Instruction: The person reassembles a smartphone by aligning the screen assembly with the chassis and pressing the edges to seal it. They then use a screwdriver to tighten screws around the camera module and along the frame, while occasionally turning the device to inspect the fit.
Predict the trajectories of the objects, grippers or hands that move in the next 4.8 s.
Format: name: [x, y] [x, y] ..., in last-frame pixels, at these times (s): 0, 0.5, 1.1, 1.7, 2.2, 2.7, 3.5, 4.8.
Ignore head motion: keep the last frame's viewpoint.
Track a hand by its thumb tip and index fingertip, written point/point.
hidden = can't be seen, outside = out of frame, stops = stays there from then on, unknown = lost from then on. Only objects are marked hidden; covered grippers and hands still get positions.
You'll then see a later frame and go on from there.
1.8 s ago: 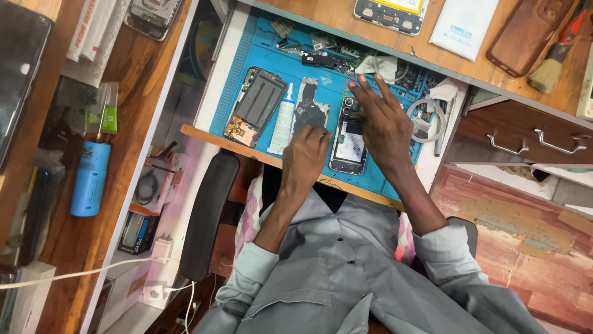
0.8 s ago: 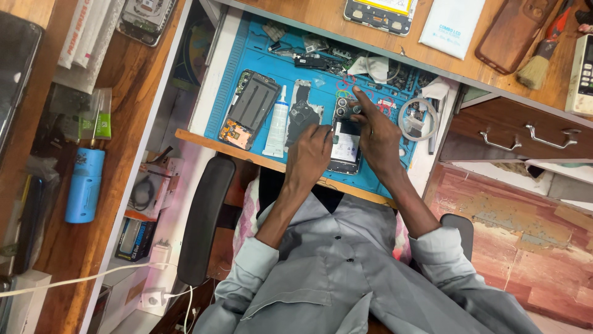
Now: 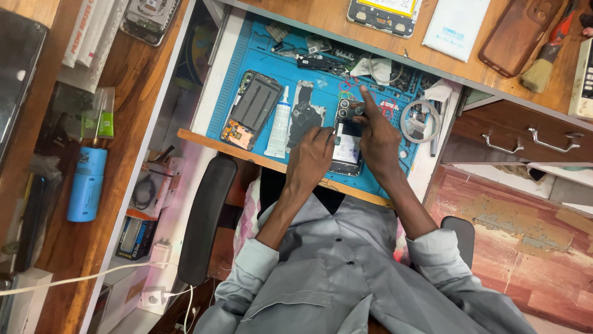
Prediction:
smartphone with open back: [347, 137] [350, 137] [350, 136] [350, 136] [352, 134] [350, 123] stops
precision screwdriver: [355, 112] [354, 113] [367, 111] [383, 160] [367, 158] [367, 152] [379, 150] [373, 156]
left hand: [333, 138]/[331, 131] [333, 136]/[332, 130] [331, 127]/[331, 123] [313, 124]/[312, 121] [348, 167]/[352, 151] [350, 165]/[357, 142] [345, 165]/[345, 133] [349, 165]/[350, 146]
right hand: [369, 120]/[364, 87] [378, 117]/[353, 89] [373, 113]/[396, 80] [381, 166]/[397, 137] [367, 166]/[364, 146] [368, 154]/[371, 137] [374, 145]/[389, 123] [391, 163]/[379, 137]

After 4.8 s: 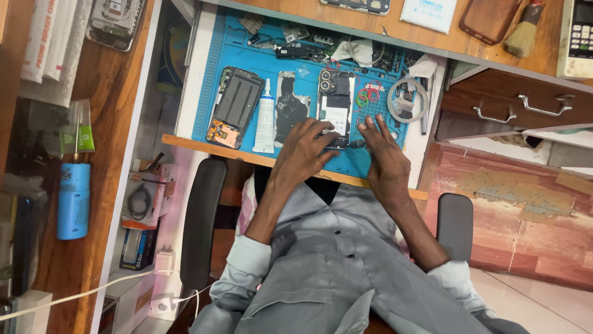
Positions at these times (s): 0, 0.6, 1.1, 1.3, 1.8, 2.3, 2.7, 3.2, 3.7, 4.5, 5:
precision screwdriver: [359, 144] [367, 135] [362, 126] [345, 126] [326, 131] [311, 137] [319, 134] [320, 134] [311, 135] [324, 135] [323, 133]
left hand: [337, 155]/[336, 136] [341, 152]/[340, 145] [294, 127]/[288, 125] [293, 127]/[291, 123] [313, 145]/[309, 137] stops
right hand: [378, 149]/[362, 124] [365, 138]/[385, 108] [349, 133]/[375, 103] [338, 132]/[361, 99] [325, 135]/[335, 107] [326, 148]/[308, 127] [331, 139]/[315, 117] [332, 138]/[317, 116] [317, 143]/[306, 124] [327, 135]/[334, 106] [328, 133]/[330, 105]

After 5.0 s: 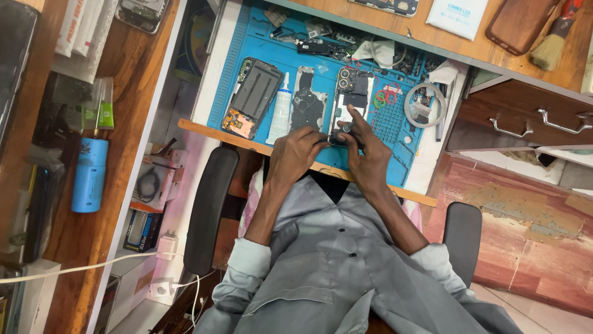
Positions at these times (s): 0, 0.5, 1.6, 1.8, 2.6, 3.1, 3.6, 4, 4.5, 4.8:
precision screwdriver: [342, 133] [333, 133] [340, 132] [346, 129] [330, 136] [333, 129] [346, 128] [344, 126] [386, 127] [389, 131]
left hand: [328, 144]/[324, 137] [325, 143]/[326, 138] [329, 146]/[326, 137] [329, 143]/[325, 137] [328, 144]/[323, 137] [328, 144]/[323, 135] [328, 144]/[324, 135] [333, 146]/[325, 136] [315, 125]/[308, 127] [328, 125]/[322, 121]
right hand: [346, 133]/[352, 105] [341, 144]/[332, 119] [347, 133]/[358, 104] [353, 130]/[368, 101] [346, 134]/[332, 113] [359, 128]/[334, 108] [358, 129]/[335, 113] [345, 133]/[340, 105] [378, 124]/[389, 104] [379, 129]/[391, 114]

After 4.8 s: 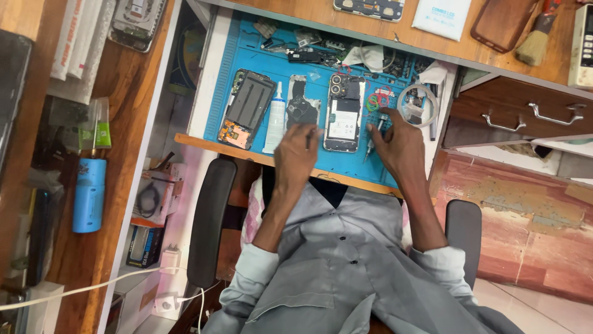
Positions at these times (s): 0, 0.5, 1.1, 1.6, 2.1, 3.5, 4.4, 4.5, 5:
smartphone with open back: [344, 112] [344, 112] [348, 125] [339, 118] [291, 128] [305, 123] [287, 121] stops
small dark SIM tray: hidden hidden hidden hidden hidden [366, 143] [329, 157] stops
left hand: [321, 130]/[315, 126] [345, 150]/[326, 121] [306, 116]/[330, 116] [331, 137]/[326, 108] [284, 122]/[298, 122] [304, 118]/[303, 118] [311, 121]/[280, 106] stops
right hand: [371, 130]/[382, 114] [350, 103]/[366, 96] [361, 137]/[360, 143] [362, 141]/[358, 137] [405, 110]/[402, 101] [370, 144]/[368, 132] [335, 164]/[338, 157] stops

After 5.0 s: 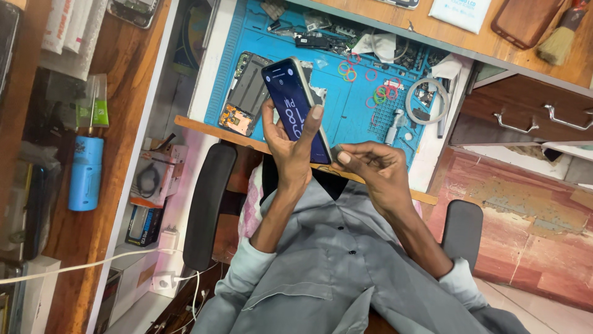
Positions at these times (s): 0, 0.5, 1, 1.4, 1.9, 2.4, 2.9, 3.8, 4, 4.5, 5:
smartphone with open back: [296, 111] [298, 110] [282, 96] [281, 91] [282, 94] [262, 97] [274, 105] [297, 118] [301, 120] [309, 115] [312, 121]
small dark SIM tray: [335, 151] [349, 136] [318, 128] [320, 123] [321, 125] [318, 122] hidden hidden hidden hidden hidden
left hand: [318, 112]/[291, 97] [320, 109]/[291, 94] [308, 90]/[276, 84] [307, 85]/[275, 80] [309, 88]/[276, 83] [289, 88]/[259, 84] [297, 99]/[270, 90] [319, 116]/[293, 103] [317, 116]/[301, 105] [321, 112]/[313, 100] [324, 118]/[313, 106]
right hand: [344, 159]/[341, 149] [353, 142]/[349, 129] [316, 134]/[316, 130] [321, 124]/[319, 127] [324, 123]/[320, 129] [322, 125]/[322, 123] [422, 108]/[422, 94] [458, 123]/[460, 117] [503, 131]/[507, 111] [505, 122]/[510, 109] [432, 109]/[436, 100]

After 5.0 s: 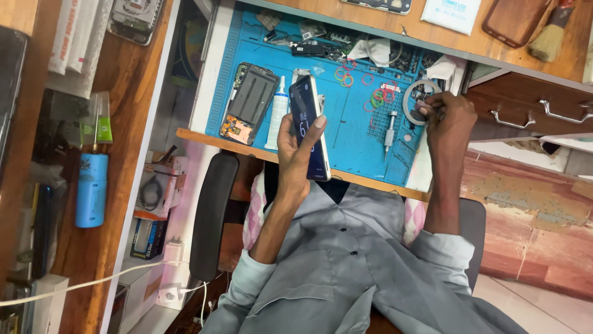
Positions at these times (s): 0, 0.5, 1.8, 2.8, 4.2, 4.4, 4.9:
smartphone with open back: [309, 127] [311, 122] [288, 124] [282, 134] [307, 153] [311, 151] [290, 143]
small dark SIM tray: hidden [369, 132] [333, 158] [332, 156] [355, 176] [360, 175] hidden
left hand: [321, 124]/[310, 113] [331, 121]/[312, 106] [312, 122]/[281, 104] [316, 136]/[257, 114] [337, 156]/[294, 139] [341, 157]/[298, 139] [321, 148]/[266, 133]
right hand: [428, 109]/[431, 99] [377, 140]/[375, 127] [345, 165]/[343, 152] [339, 165]/[344, 153] [358, 173]/[364, 172] [361, 176]/[374, 172] [386, 191]/[402, 189]

